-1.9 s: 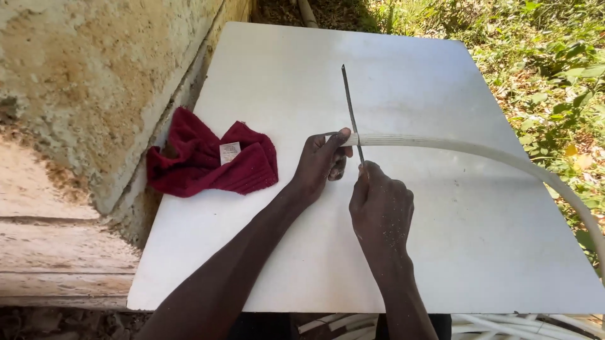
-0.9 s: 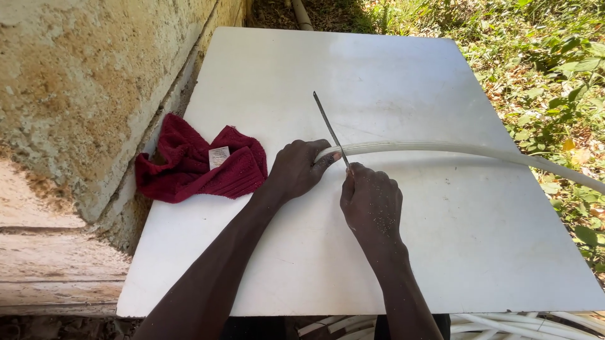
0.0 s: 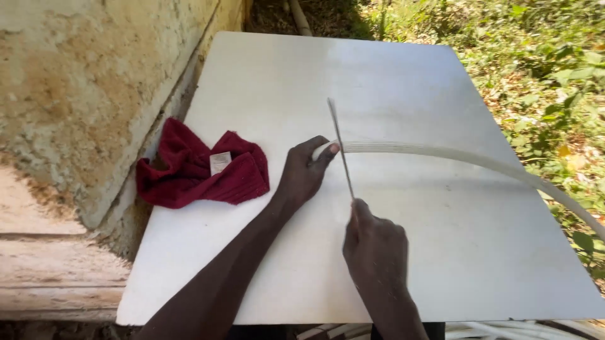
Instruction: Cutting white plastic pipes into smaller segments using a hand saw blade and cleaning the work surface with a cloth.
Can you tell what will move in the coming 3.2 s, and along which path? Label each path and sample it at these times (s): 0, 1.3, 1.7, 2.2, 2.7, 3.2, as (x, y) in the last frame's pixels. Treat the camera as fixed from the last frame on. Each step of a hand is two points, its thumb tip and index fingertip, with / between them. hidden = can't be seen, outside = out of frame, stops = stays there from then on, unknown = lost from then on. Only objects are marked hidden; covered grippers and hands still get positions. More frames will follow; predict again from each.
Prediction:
hacksaw blade: (342, 154) (361, 146) (368, 138) (360, 198) (459, 246) outside
long curved white plastic pipe: (477, 161) (487, 170) (498, 184) (547, 211) stops
short white pipe segment: hidden hidden hidden (342, 149) (341, 155) outside
left hand: (338, 143)/(337, 155) (364, 165)/(357, 176) (371, 176)/(366, 176) (350, 150)/(347, 158) (352, 151)/(342, 164) outside
right hand: (360, 207)/(356, 204) (375, 211)/(372, 206) (380, 205)/(378, 205) (379, 244)/(374, 244) (483, 336)/(469, 320) outside

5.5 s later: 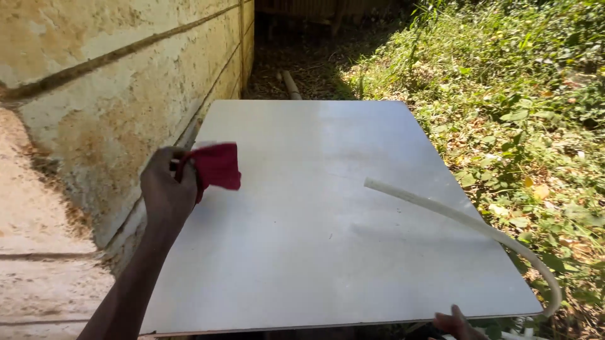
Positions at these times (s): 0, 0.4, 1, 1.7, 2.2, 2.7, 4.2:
long curved white plastic pipe: (477, 227) (477, 227) (479, 201) hidden hidden hidden hidden
dark red cloth: (210, 168) (437, 229) (425, 212) (274, 225) outside outside outside
left hand: (187, 165)/(190, 155) (433, 244)/(442, 242) (390, 179)/(384, 160) (460, 243)/(454, 246) unknown
right hand: (446, 336)/(453, 307) (403, 255)/(437, 225) (412, 214)/(429, 198) (268, 235)/(266, 212) outside outside outside

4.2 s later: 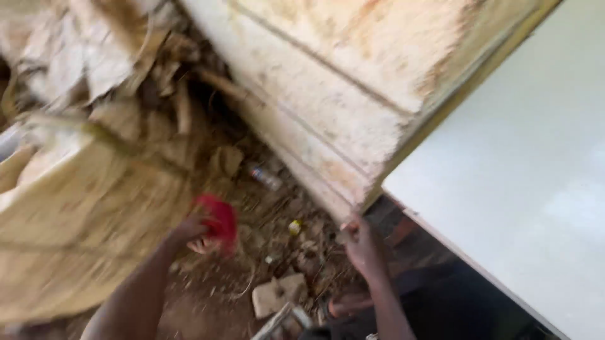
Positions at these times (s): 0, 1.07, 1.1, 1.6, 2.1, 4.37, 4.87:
dark red cloth: (217, 223) (301, 180) (312, 177) (368, 260) hidden outside outside
left hand: (199, 227)/(202, 221) (299, 155)/(297, 162) (308, 156)/(309, 155) (432, 254)/(467, 218) (396, 210)/(412, 212) unknown
right hand: (343, 233)/(349, 220) (329, 223)/(341, 185) (328, 222)/(345, 179) (400, 252)/(388, 210) unknown

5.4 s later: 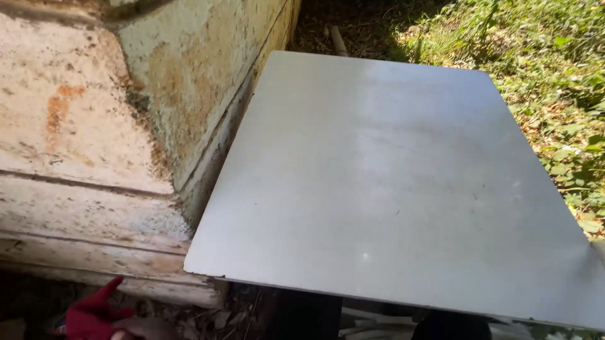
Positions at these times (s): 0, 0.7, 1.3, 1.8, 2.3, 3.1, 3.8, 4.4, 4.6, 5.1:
dark red cloth: (95, 314) (343, 305) outside outside outside (524, 339) outside outside outside outside
left hand: (23, 278)/(63, 270) outside/(142, 336) (216, 323)/(231, 312) (235, 325)/(256, 303) outside/(352, 331) outside outside outside outside outside
right hand: (141, 287)/(138, 280) (345, 303)/(346, 305) outside outside outside outside/(547, 333) outside outside outside outside

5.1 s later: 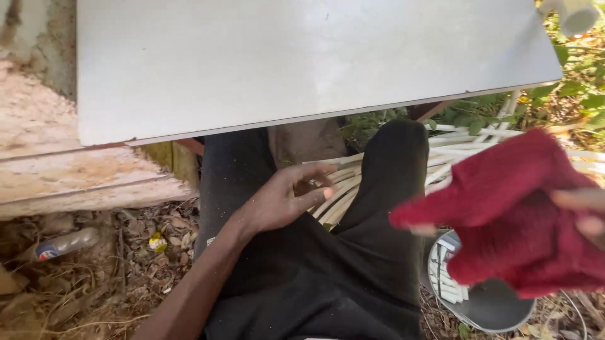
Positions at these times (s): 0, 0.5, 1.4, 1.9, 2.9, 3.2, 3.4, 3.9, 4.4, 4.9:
dark red cloth: (510, 215) (456, 166) (241, 262) (300, 141) (280, 185) (337, 141) (361, 67) (324, 138) (297, 132) (220, 229)
left hand: (334, 201)/(339, 178) (296, 187)/(304, 154) (183, 158)/(201, 146) (182, 211)/(193, 201) (265, 173)/(280, 172) (290, 103)/(303, 110) (188, 32)/(262, 4) outside outside (151, 52)/(240, 43)
right hand: (568, 223)/(509, 200) (476, 232)/(466, 190) (251, 289)/(237, 276) (311, 129)/(307, 120) (282, 185)/(280, 174) (361, 129)/(351, 109) (402, 20)/outside (340, 120)/(328, 123) (332, 125)/(318, 87) (236, 252)/(221, 238)

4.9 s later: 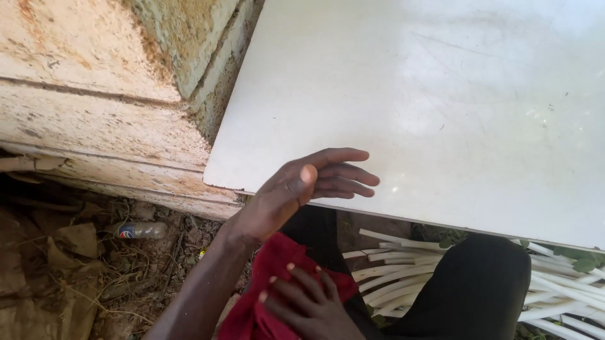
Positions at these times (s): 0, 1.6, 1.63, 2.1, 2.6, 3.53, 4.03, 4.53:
dark red cloth: (279, 283) hidden hidden hidden (402, 175) (284, 77) (316, 74) hidden

